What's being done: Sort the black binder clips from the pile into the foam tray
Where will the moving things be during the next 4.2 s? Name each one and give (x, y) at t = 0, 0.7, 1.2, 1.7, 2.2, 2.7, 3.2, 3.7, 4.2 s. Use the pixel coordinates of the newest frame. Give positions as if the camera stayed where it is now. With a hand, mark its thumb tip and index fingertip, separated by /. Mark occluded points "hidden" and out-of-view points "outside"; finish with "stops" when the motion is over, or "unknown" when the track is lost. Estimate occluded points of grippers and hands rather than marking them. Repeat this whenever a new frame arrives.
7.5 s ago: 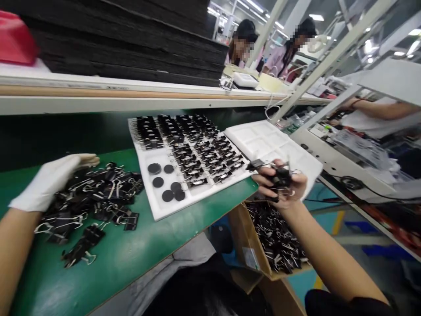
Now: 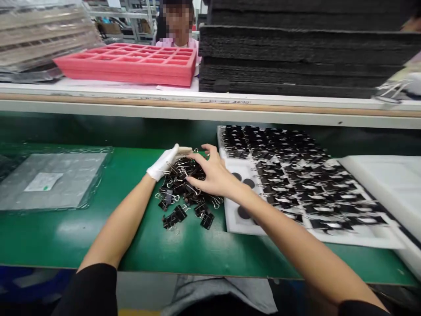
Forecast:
left hand: (180, 143)/(192, 150) (194, 158)/(201, 152) (197, 161)/(204, 158) (205, 160)/(209, 162) (204, 157)/(208, 154) (201, 153)/(206, 154) (202, 153)/(206, 155) (202, 154)/(206, 155) (201, 155)/(205, 158)
right hand: (187, 180)/(187, 159) (208, 182)/(207, 166) (213, 209)/(217, 182) (227, 227)/(217, 216) (227, 226)/(214, 217) (217, 203)/(222, 186) (219, 214)/(211, 198) (220, 207)/(219, 186) (220, 210)/(213, 195)

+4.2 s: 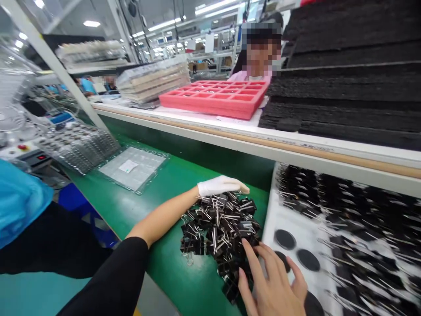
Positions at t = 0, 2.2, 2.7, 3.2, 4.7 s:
left hand: (243, 188)/(249, 192) (245, 193)/(251, 196) (236, 176)/(241, 179) (236, 175)/(226, 174) (225, 161)/(234, 161)

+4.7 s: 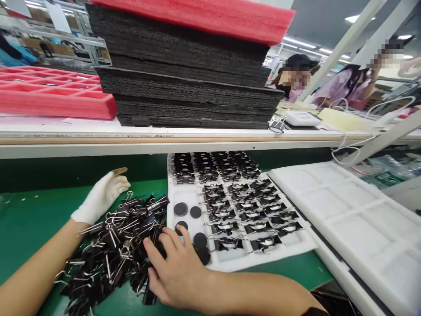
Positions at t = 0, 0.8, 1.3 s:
left hand: (114, 174)/(126, 170) (125, 186)/(126, 173) (124, 189)/(131, 174)

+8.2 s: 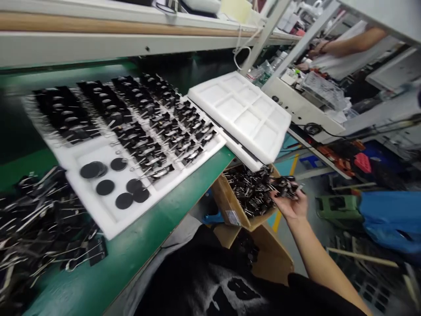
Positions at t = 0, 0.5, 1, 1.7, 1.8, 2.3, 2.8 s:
handful of black binder clips: (284, 186) (205, 195) outside hidden hidden hidden hidden
black binder clip: hidden hidden hidden outside outside outside (56, 298)

